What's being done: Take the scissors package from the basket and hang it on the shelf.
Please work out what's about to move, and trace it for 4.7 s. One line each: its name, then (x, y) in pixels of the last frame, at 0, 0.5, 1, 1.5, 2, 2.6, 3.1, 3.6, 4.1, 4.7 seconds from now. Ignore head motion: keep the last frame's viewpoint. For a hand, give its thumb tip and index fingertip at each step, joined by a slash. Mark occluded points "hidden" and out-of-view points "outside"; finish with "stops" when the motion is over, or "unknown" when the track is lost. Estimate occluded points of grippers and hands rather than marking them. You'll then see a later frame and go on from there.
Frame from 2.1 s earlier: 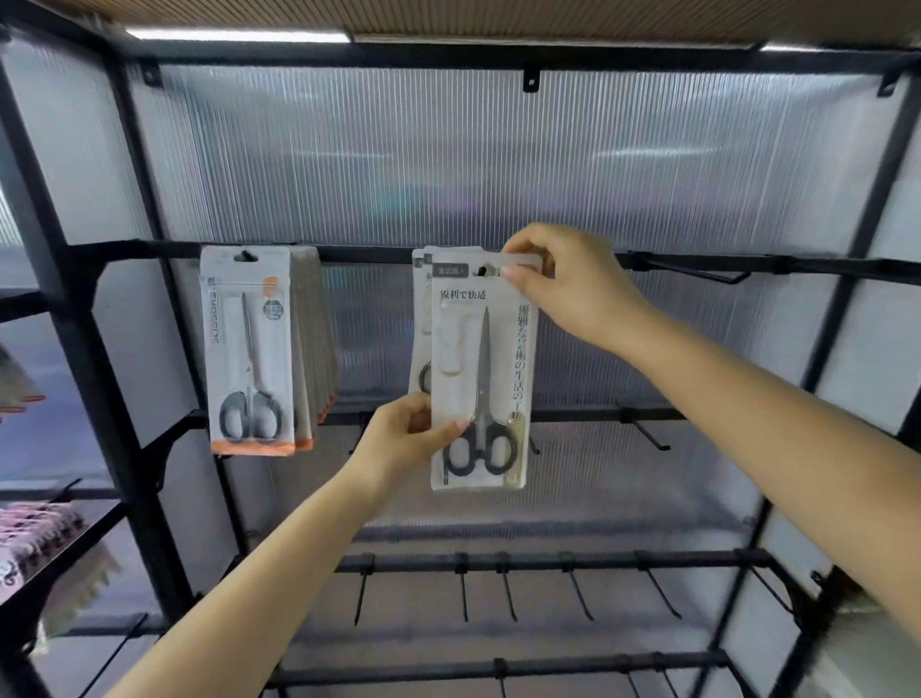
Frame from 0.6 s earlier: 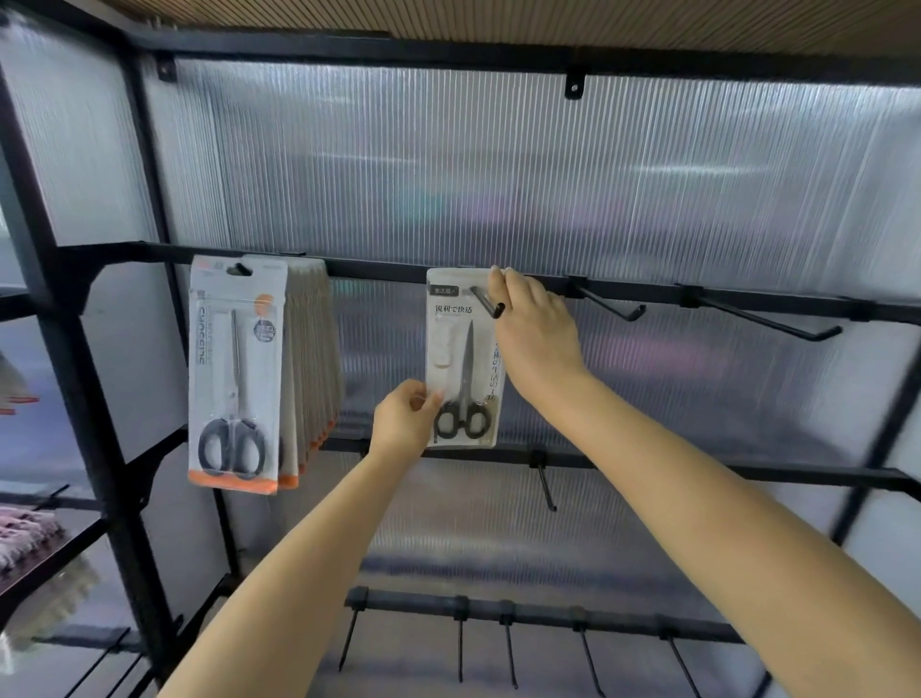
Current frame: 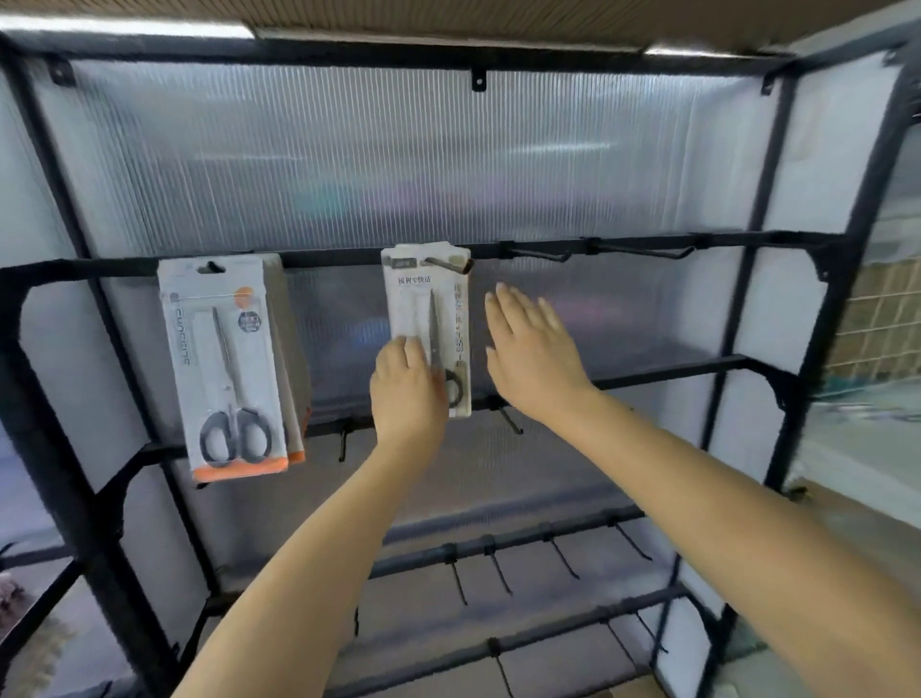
left hand: (432, 369)/(415, 355) (743, 619)/(714, 553) outside outside outside outside outside outside outside outside
right hand: (491, 342)/(493, 284) outside/(844, 653) outside outside outside outside outside outside outside outside

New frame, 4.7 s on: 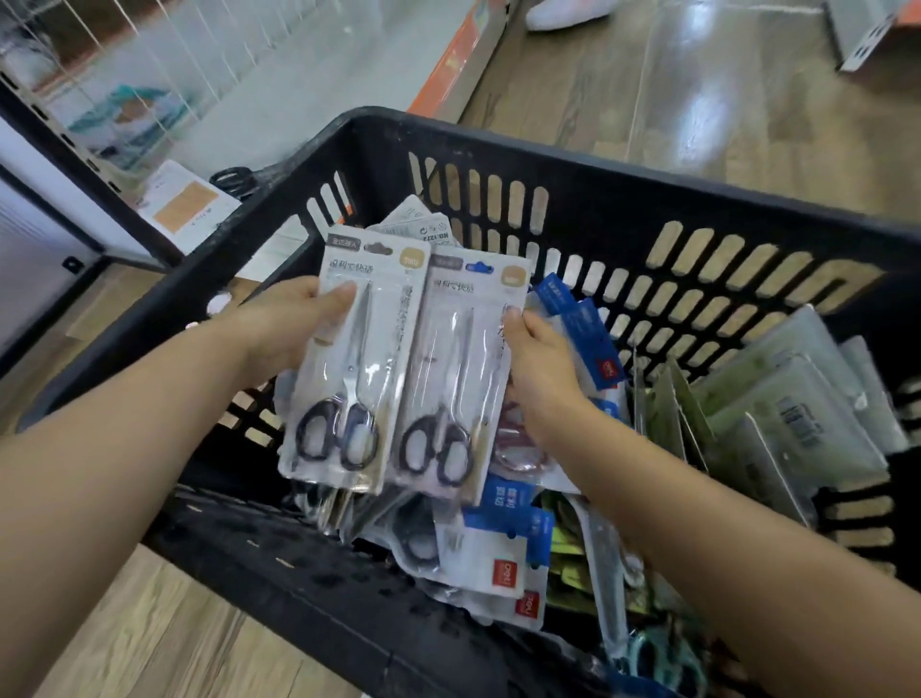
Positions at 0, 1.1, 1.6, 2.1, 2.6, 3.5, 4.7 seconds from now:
black scissors in white card package: (458, 374) (519, 401) (525, 394) hidden hidden hidden hidden
black scissors in white card package: (353, 360) (428, 398) (422, 386) hidden hidden hidden hidden
left hand: (358, 286)/(368, 307) (432, 373)/(434, 351) (421, 344)/(426, 352) unknown
right hand: (506, 308)/(479, 331) (538, 353)/(548, 340) (547, 345)/(552, 337) unknown

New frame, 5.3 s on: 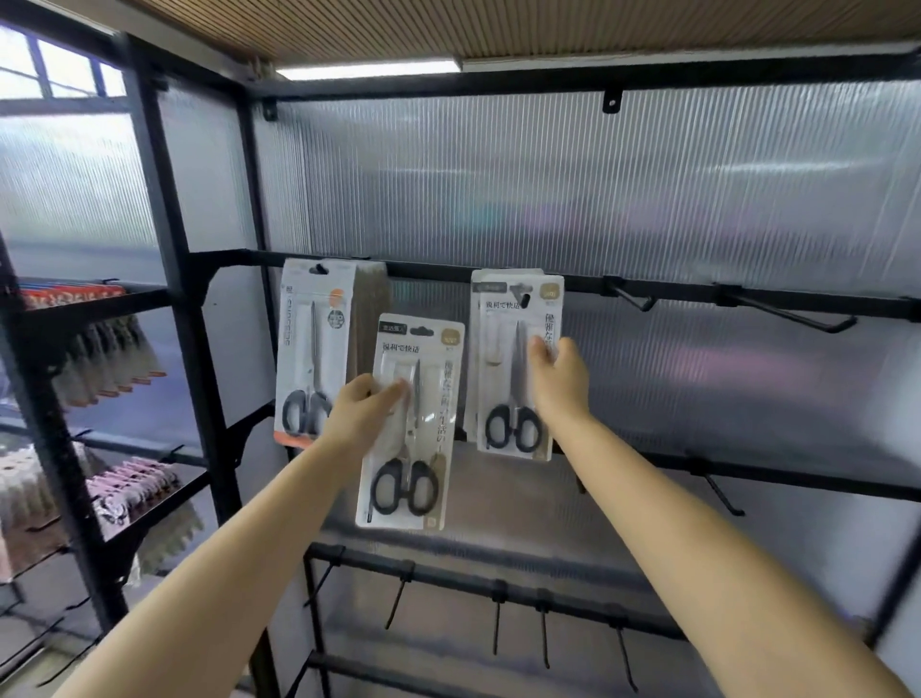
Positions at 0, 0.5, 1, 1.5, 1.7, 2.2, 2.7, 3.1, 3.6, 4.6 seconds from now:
black scissors in white card package: (518, 367) (509, 325) (509, 325) (509, 325) (509, 325) hidden hidden hidden hidden hidden
black scissors in white card package: (410, 422) (463, 454) (512, 456) (524, 397) (520, 401) (511, 370) (506, 351) (504, 352) (497, 364) hidden
left hand: (403, 378)/(378, 400) (458, 409)/(434, 430) (507, 426)/(509, 429) (495, 451)/(490, 447) (489, 451)/(483, 446) (488, 396)/(481, 411) (482, 376)/(475, 389) (478, 374)/(471, 390) (461, 406)/(458, 420) unknown
right hand: (538, 334)/(541, 355) (542, 345)/(567, 306) (548, 362)/(548, 372) (540, 282)/(537, 286) (537, 290)/(540, 293) (533, 289)/(538, 277) (538, 313)/(540, 295) (543, 312)/(539, 255) (540, 365)/(550, 311) unknown

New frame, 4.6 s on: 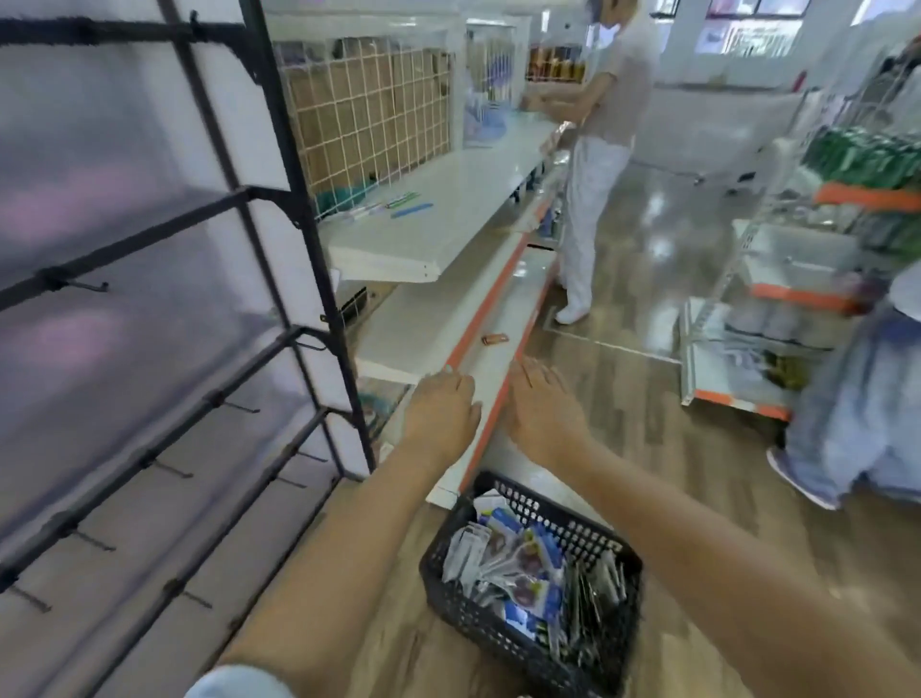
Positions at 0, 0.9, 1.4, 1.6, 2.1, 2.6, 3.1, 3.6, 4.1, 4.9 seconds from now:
black scissors in white card package: hidden (466, 565) (466, 565) (466, 565) (466, 565) (466, 565) (484, 558) (504, 566) (503, 564) (497, 553)
left hand: (479, 394)/(468, 376) (506, 598)/(495, 572) (505, 570)/(498, 549) (486, 548)/(480, 530) (480, 534)/(480, 517) (479, 538)/(479, 528) (482, 537)/(480, 531) (512, 550)/(504, 549) (507, 540)/(505, 544) (499, 532)/(500, 535)
right hand: (506, 395)/(513, 352) (561, 599)/(565, 567) (537, 615)/(543, 586) (517, 583)/(523, 555) (485, 556)/(492, 536) (479, 549)/(487, 543) (499, 543)/(498, 540) (525, 551)/(521, 548) (527, 547)/(523, 550) (536, 544)/(538, 540)

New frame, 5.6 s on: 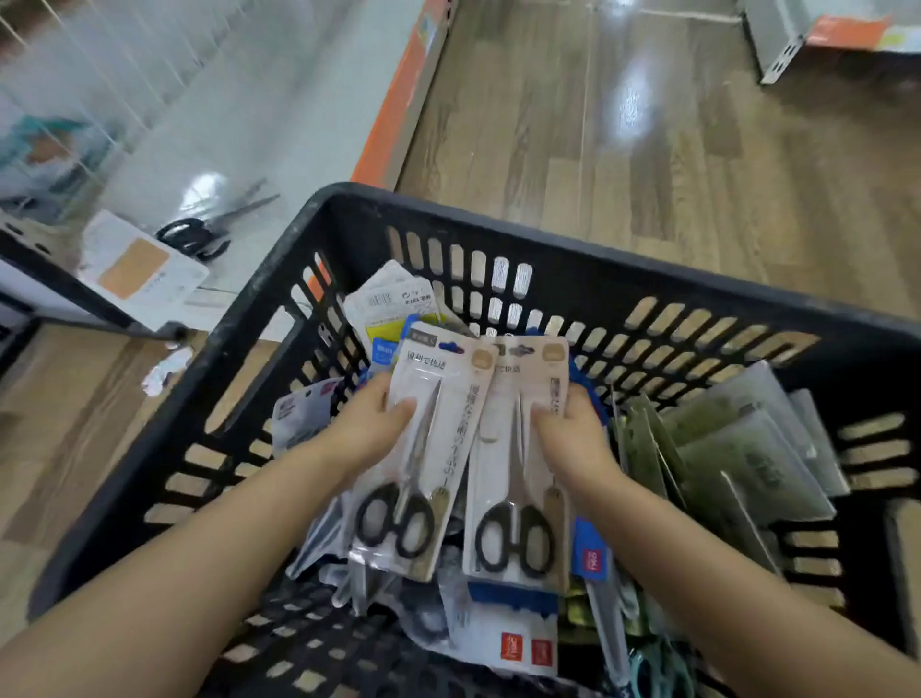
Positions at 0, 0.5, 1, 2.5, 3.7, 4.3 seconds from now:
black scissors in white card package: (422, 449) outside hidden hidden hidden hidden

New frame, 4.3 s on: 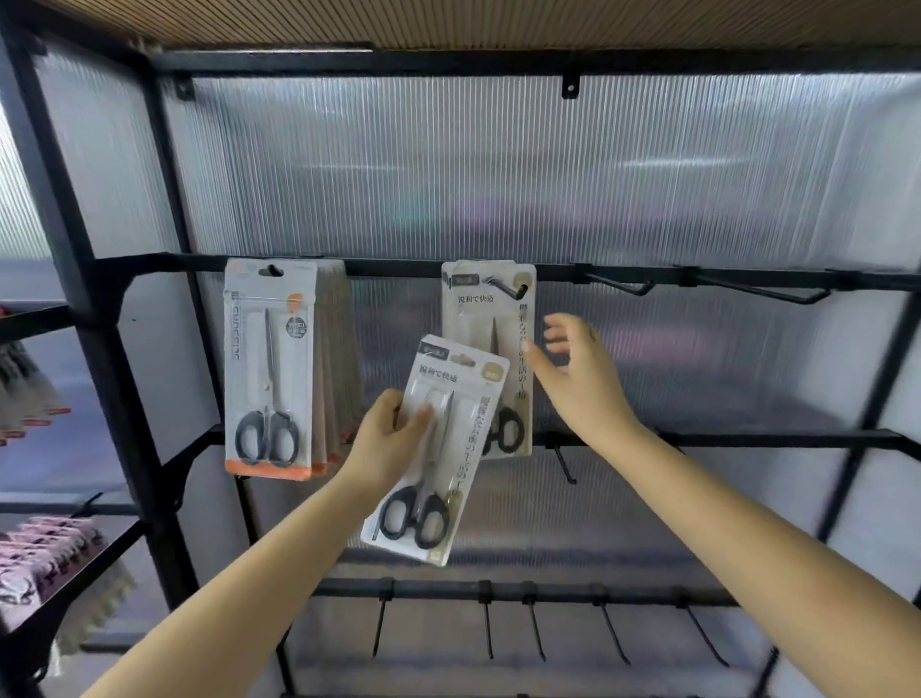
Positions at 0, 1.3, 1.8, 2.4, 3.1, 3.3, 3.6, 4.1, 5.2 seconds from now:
black scissors in white card package: (435, 449) (524, 401) (492, 360) (484, 355) (500, 391) (500, 391) hidden hidden hidden
left hand: (426, 403)/(413, 420) (501, 449)/(488, 449) (470, 397)/(457, 395) (459, 385)/(443, 379) (721, 549)/(706, 468) outside outside outside outside
right hand: (525, 341)/(543, 312) (545, 278)/(549, 283) (527, 271)/(528, 282) (538, 293)/(529, 277) (742, 583)/(775, 527) outside outside unknown

